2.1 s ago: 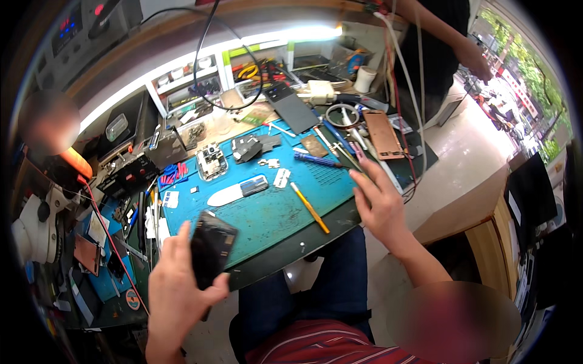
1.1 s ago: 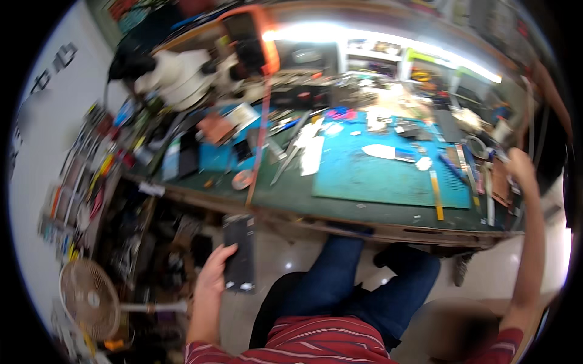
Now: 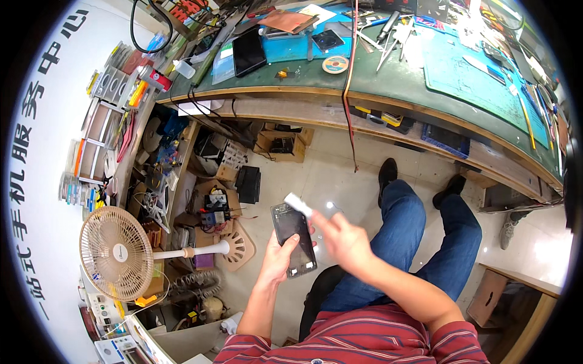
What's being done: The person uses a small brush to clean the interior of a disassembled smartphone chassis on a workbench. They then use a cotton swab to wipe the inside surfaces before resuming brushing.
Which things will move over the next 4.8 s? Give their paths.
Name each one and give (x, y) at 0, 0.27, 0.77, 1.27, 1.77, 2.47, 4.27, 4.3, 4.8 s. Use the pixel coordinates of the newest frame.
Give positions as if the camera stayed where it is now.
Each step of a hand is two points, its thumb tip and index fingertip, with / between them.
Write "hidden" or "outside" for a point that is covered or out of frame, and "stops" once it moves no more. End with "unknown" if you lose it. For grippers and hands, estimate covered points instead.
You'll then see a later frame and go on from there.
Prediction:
black smartphone chassis: (294, 239) (295, 239) (297, 245) (304, 252) (302, 252) (297, 248) (301, 242) (299, 240) (288, 229)
small white-handled brush: (305, 208) (307, 206) (321, 214) (324, 205) (333, 204) (330, 214) (309, 253) (311, 263) (306, 279)
left hand: (297, 234)/(298, 218) (297, 234)/(296, 217) (301, 243)/(301, 224) (308, 250)/(312, 233) (308, 248)/(312, 230) (304, 247)/(305, 228) (274, 219)/(313, 216) (272, 217)/(310, 212) (257, 208)/(294, 197)
right hand: (330, 234)/(315, 215) (331, 230)/(318, 210) (351, 231)/(336, 208) (350, 235)/(330, 217) (347, 238)/(334, 217) (354, 241)/(333, 220) (345, 259)/(321, 248) (344, 269)/(317, 260) (345, 279)/(313, 276)

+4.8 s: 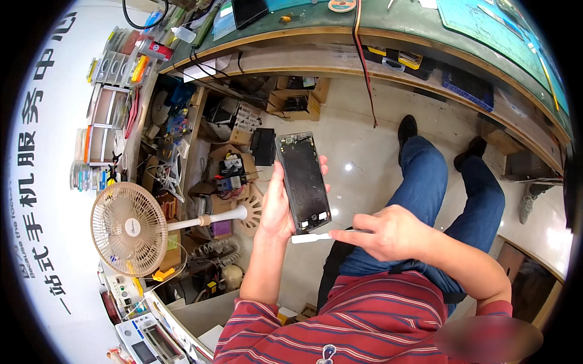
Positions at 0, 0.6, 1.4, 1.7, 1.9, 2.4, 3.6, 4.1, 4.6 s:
black smartphone chassis: (303, 183) (278, 175) (308, 198) (318, 207) (322, 209) (327, 212) (435, 155) (447, 47) (372, 67)
small white-handled brush: (323, 237) (327, 243) (368, 187) (367, 184) (373, 170) (381, 162) hidden hidden hidden
left hand: (269, 161)/(309, 148) (229, 174)/(263, 138) (301, 191)/(309, 162) (309, 201)/(325, 184) (313, 203)/(329, 186) (325, 214)/(337, 188) (441, 144)/(437, 126) (450, 33)/(445, 24) (368, 43)/(361, 34)
right hand: (367, 239)/(332, 234) (354, 257)/(334, 244) (391, 203)/(375, 186) (394, 197)/(374, 186) (396, 183)/(379, 169) (405, 182)/(388, 163) unknown

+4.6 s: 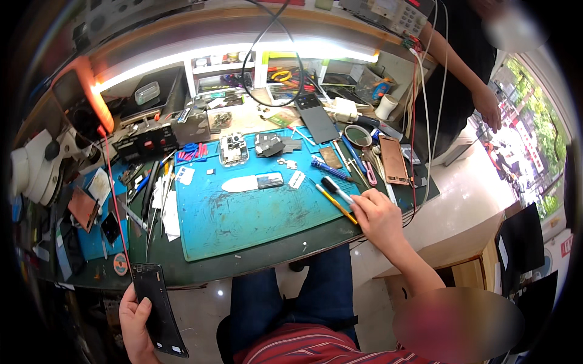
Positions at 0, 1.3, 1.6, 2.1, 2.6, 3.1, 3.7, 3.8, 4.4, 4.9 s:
black smartphone chassis: (159, 309) (99, 351) (104, 355) (121, 340) (138, 326) (233, 255) (252, 234) stops
small white-handled brush: (345, 197) (229, 301) (224, 279) (230, 220) (310, 214) (358, 177) (362, 181) stops
yellow-handled precision knife: (335, 203) (335, 203) (335, 203) (335, 203) (335, 203) (335, 203) (337, 209) (338, 216) (321, 255) (316, 257)
left hand: (148, 299)/(144, 276) (84, 346)/(80, 333) (88, 347)/(84, 333) (108, 327)/(105, 307) (128, 314)/(127, 291) (232, 245)/(230, 213) (244, 247)/(245, 211) (254, 256)/(258, 222) (258, 258)/(271, 235) (256, 263)/(274, 235)
right hand: (356, 205)/(356, 198) (260, 293)/(238, 297) (258, 272)/(236, 274) (256, 232)/(237, 223) (332, 232)/(321, 216) (369, 183)/(368, 166) (336, 210)/(322, 192) (330, 214)/(316, 195) (299, 250)/(295, 236) (296, 251)/(290, 236)

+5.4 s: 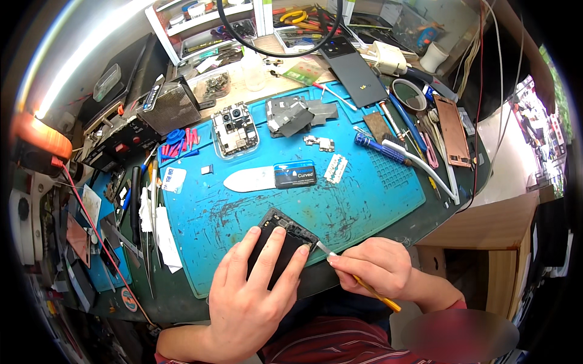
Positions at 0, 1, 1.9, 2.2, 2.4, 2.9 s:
right hand: (339, 264)/(332, 260) (332, 264)/(326, 250) (328, 263)/(325, 246) stops

